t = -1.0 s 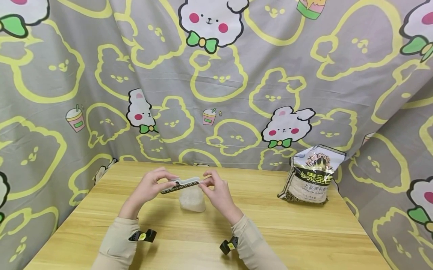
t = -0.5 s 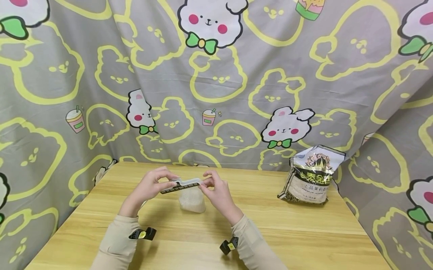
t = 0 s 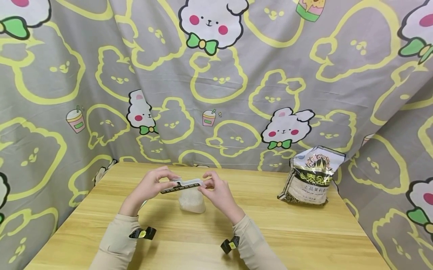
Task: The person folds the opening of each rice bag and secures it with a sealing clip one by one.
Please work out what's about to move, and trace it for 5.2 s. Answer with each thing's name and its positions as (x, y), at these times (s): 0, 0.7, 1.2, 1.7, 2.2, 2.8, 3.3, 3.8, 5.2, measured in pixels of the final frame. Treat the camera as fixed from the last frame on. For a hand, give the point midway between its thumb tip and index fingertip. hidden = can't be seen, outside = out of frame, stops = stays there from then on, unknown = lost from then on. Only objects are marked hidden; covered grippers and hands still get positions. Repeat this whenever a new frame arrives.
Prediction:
black piano-key sealing clip: (181, 187) (182, 186) (186, 187) (188, 186) (190, 186) (192, 187) (190, 187) (189, 187) (186, 186)
left hand: (178, 183) (179, 183) (182, 183) (184, 183) (186, 183) (188, 182) (187, 182) (185, 180) (180, 171)

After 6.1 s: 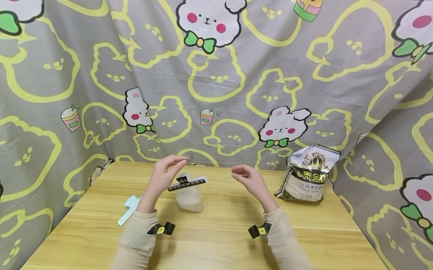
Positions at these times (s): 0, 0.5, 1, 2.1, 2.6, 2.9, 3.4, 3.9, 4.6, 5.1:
left hand: (186, 162) (203, 160) (225, 162) (266, 173) (274, 170) (279, 169) (284, 168) (287, 167) (289, 171) (289, 170)
right hand: (232, 173) (257, 168) (280, 169) (320, 174) (332, 172) (335, 170) (334, 166) (332, 165) (332, 167) (331, 170)

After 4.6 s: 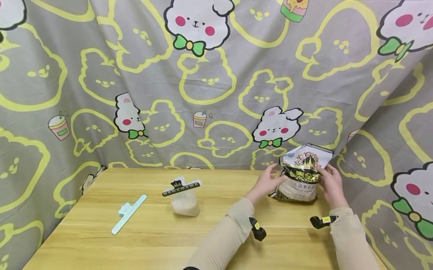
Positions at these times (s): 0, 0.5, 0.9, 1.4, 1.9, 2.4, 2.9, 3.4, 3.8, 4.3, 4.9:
large printed rice bag: (300, 175) (300, 177) (300, 178) (297, 181) (292, 183) (285, 184) (280, 185) (274, 187) (268, 189) (261, 190) (254, 194)
left hand: (283, 170) (283, 170) (283, 170) (279, 171) (274, 174) (268, 176) (262, 177) (254, 179) (249, 181) (242, 184) (233, 187)
right hand: (325, 165) (324, 168) (324, 171) (321, 173) (317, 174) (311, 175) (305, 176) (298, 177) (293, 177) (285, 179) (277, 182)

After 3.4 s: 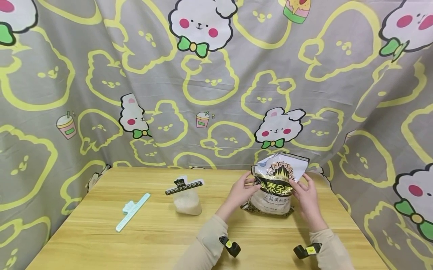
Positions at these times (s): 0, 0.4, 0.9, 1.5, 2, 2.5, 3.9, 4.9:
large printed rice bag: (275, 186) (269, 188) (263, 189) (256, 192) (252, 195) stops
left hand: (256, 179) (250, 180) (244, 183) (235, 187) (232, 187) (230, 180) (234, 167) (236, 170)
right hand: (300, 177) (294, 177) (287, 179) (278, 182) (279, 185) (287, 177) (263, 155) (256, 161)

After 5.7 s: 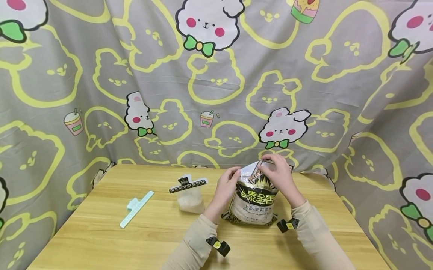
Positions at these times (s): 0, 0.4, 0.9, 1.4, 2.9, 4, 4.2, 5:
left hand: (241, 170) (245, 169) (253, 164) (257, 164) (244, 170) (257, 163) (257, 163) (253, 166)

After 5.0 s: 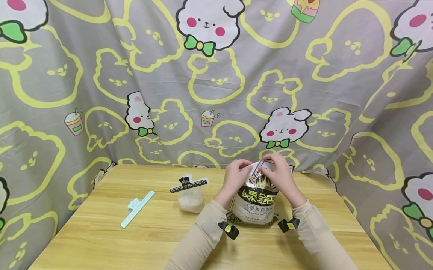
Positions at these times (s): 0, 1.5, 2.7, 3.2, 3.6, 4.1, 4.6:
left hand: (254, 166) (241, 172) (238, 177) (238, 175) (233, 173) (219, 174) (200, 178)

